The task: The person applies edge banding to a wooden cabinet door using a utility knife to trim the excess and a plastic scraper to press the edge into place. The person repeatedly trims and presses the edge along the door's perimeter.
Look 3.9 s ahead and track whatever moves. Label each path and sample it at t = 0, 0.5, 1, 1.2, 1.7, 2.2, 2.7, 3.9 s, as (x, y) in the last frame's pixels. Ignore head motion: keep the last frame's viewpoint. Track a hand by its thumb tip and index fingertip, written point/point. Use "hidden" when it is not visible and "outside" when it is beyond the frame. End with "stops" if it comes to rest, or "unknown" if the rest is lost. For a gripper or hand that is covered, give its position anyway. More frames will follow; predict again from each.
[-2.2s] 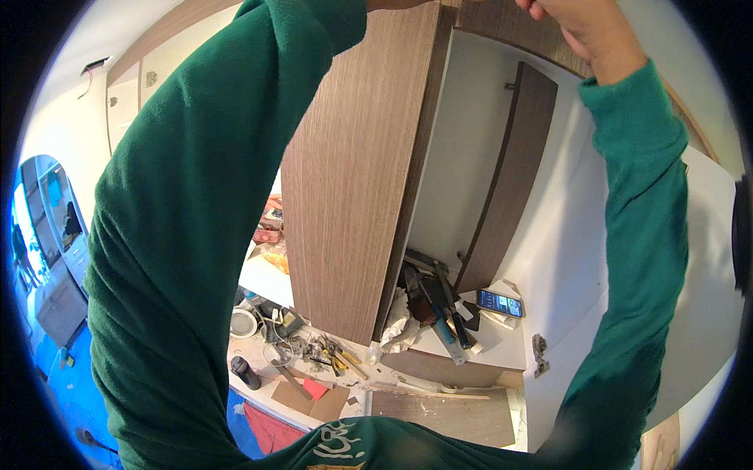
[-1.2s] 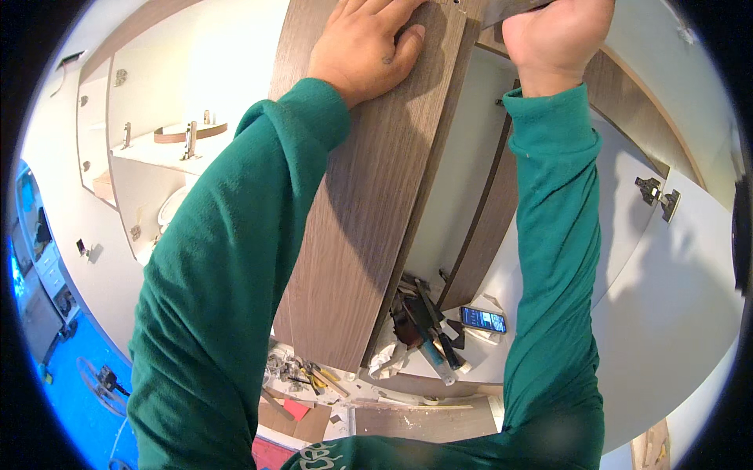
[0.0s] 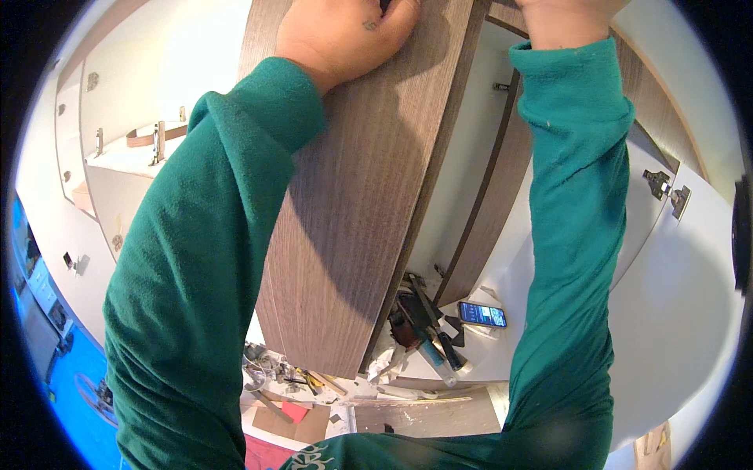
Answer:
scraper with blue handle and lettered blade: hidden hidden hidden hidden hidden outside outside (444, 404)

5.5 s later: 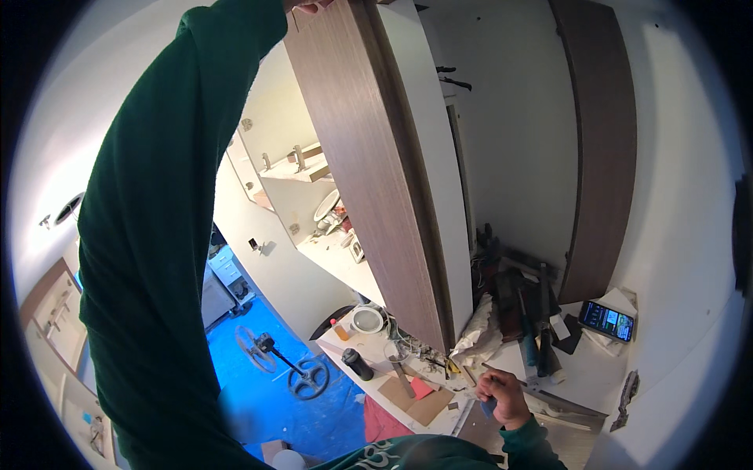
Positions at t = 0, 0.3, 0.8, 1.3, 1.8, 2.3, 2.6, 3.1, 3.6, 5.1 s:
scraper with blue handle and lettered blade: (488, 401) (487, 399) (487, 399) (483, 400) (486, 401) (484, 401) (479, 396) (476, 309) (411, 234) (485, 343)
left hand: outside outside outside outside outside outside outside (413, 298)/(413, 292) (388, 244)/(421, 267) (480, 336)/(474, 351)
right hand: (483, 378)/(487, 390) (483, 376)/(484, 385) (481, 377)/(485, 386) (476, 378)/(477, 388) (477, 378)/(481, 387) (479, 378)/(481, 388) (481, 370)/(480, 384) (461, 356)/(469, 340) (395, 308)/(382, 306) (475, 366)/(484, 353)

